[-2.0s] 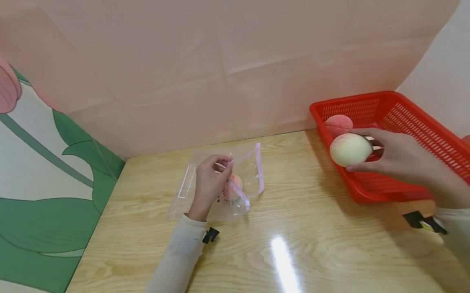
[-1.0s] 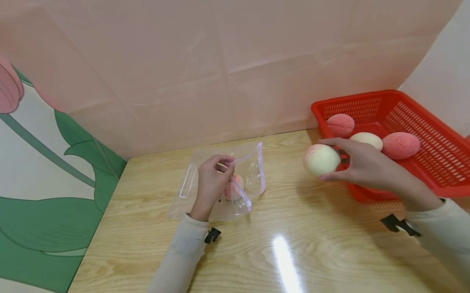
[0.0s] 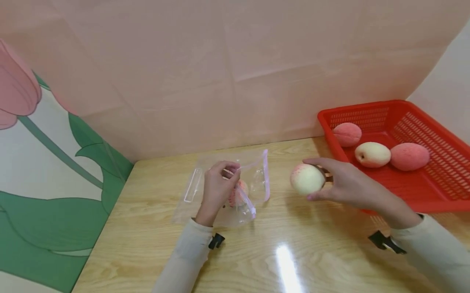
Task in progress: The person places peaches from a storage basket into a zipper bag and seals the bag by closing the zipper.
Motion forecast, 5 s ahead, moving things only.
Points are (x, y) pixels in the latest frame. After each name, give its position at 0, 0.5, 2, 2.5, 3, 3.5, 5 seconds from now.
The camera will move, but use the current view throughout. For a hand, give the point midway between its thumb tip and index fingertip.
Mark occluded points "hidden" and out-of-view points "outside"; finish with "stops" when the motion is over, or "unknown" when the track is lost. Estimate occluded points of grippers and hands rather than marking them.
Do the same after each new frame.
cream peach with pink blush: (308, 180) (302, 185) (269, 186) (262, 189) (259, 187) (256, 188) (247, 195)
right hand: (314, 181) (309, 187) (276, 187) (269, 190) (267, 188) (262, 191) (261, 191)

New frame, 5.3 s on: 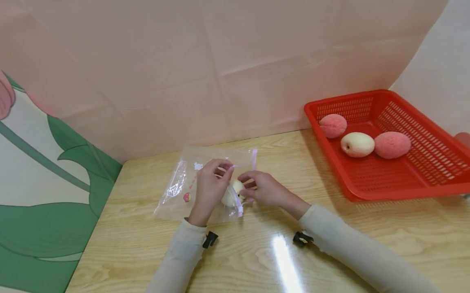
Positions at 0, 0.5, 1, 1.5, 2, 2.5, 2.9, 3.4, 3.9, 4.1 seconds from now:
right hand: (248, 187) (253, 186) (267, 183) (293, 171) (317, 160) (342, 148) (355, 148) (364, 154) (368, 137) (365, 133)

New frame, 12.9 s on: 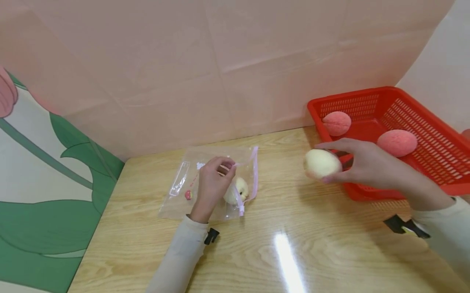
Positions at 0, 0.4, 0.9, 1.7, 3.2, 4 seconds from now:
cream peach with pink blush: (322, 164) (315, 165) (307, 171) (295, 176) (271, 186) (260, 186)
right hand: (328, 165) (321, 166) (311, 171) (300, 177) (276, 187) (266, 187)

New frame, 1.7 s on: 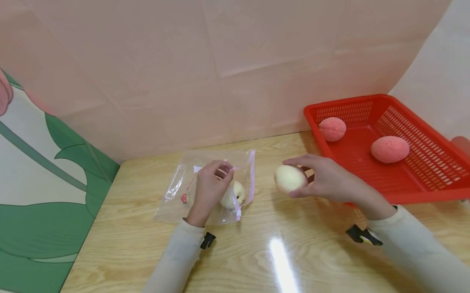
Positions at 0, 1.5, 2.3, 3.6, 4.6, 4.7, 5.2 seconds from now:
cream peach with pink blush: (291, 180) (267, 189) (257, 189) (249, 189) (246, 193) stops
right hand: (296, 181) (273, 190) (263, 190) (254, 190) (259, 191) (259, 191) (254, 191)

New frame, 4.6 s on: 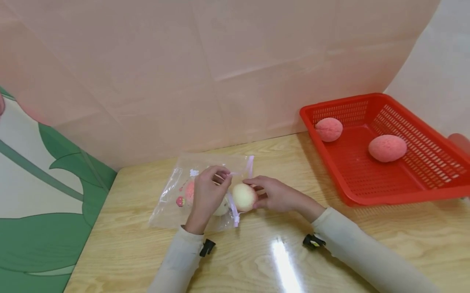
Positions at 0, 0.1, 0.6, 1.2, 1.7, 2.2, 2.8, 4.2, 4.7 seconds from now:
cream peach with pink blush: (244, 197) (244, 197) (240, 197) (236, 198) (234, 199) (231, 201) stops
right hand: (257, 195) (257, 195) (253, 195) (248, 196) (252, 199) (248, 202) (253, 202) (255, 201) (270, 185)

